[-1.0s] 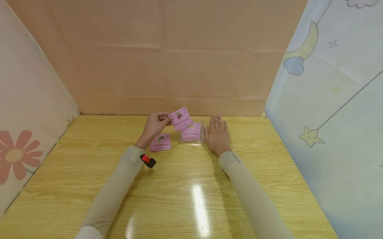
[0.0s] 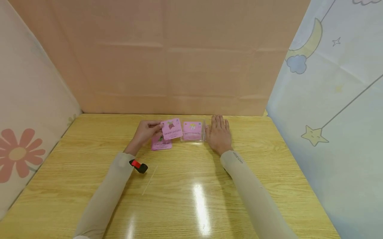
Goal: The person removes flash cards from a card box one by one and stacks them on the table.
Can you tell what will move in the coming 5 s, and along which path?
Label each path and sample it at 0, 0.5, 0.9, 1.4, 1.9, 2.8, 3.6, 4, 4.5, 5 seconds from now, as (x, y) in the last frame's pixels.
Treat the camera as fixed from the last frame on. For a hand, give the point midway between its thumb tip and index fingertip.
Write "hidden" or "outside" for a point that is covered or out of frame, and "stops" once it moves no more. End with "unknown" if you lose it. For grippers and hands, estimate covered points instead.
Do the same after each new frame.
pink sweet potato flash card: (172, 129) (167, 133) (165, 137) (162, 141) stops
left hand: (164, 124) (159, 127) (156, 131) (155, 135) (154, 136) (156, 137) (156, 133) (166, 127) (173, 123) (184, 122)

